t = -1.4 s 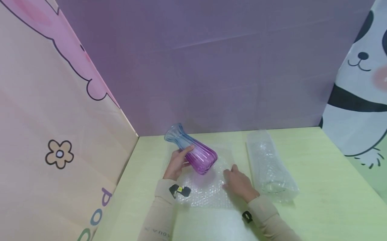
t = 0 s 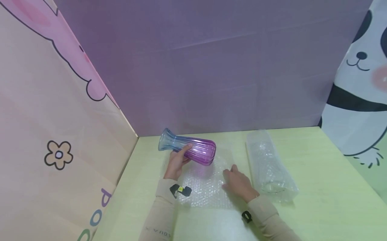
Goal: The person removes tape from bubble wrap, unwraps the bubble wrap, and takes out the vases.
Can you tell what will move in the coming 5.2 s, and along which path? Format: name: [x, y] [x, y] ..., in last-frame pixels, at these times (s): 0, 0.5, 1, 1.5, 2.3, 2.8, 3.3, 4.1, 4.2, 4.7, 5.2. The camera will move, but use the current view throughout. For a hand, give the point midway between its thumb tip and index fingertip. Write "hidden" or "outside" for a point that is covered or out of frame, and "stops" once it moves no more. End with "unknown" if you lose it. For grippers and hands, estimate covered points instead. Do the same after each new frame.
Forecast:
blue and purple glass vase: [189, 147] [189, 146] [187, 144] [186, 144] [186, 142] [186, 141] [185, 138] [184, 135] stops
left hand: [191, 144] [191, 143] [188, 142] [186, 142] [187, 140] [187, 138] [186, 135] stops

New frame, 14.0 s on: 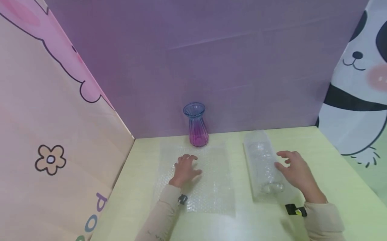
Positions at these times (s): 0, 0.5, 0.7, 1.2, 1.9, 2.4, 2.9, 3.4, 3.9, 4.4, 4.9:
left hand: [200, 165] [222, 157] [234, 158] [259, 166] [260, 167] stops
right hand: [277, 159] [276, 160] [276, 161] [273, 161] [268, 161] [269, 162] [271, 161] [272, 160] [274, 159] stops

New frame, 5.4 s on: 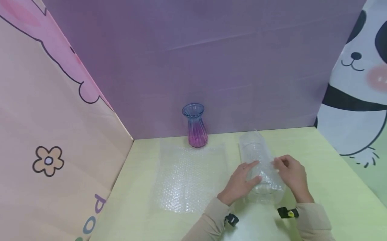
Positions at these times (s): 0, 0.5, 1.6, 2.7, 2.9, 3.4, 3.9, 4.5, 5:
bubble wrap sheet: [261, 167] [262, 167] [273, 166] [282, 168] stops
clear glass vase: [261, 169] [261, 169] [265, 171] stops
left hand: [261, 168] [263, 170] [267, 175] [269, 173] stops
right hand: [276, 159] [279, 159] [303, 161] [322, 163] [325, 165] [330, 172] [330, 173] [294, 172] [292, 175]

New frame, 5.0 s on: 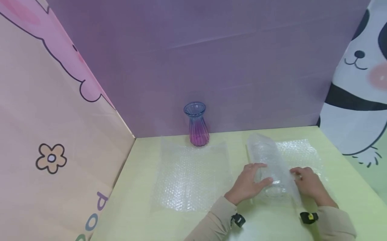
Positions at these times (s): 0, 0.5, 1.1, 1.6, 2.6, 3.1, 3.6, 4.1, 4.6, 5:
left hand: [271, 171] [268, 172] [270, 171] [273, 173] [275, 179] [270, 171] [264, 165] [252, 159] [246, 161] [240, 156]

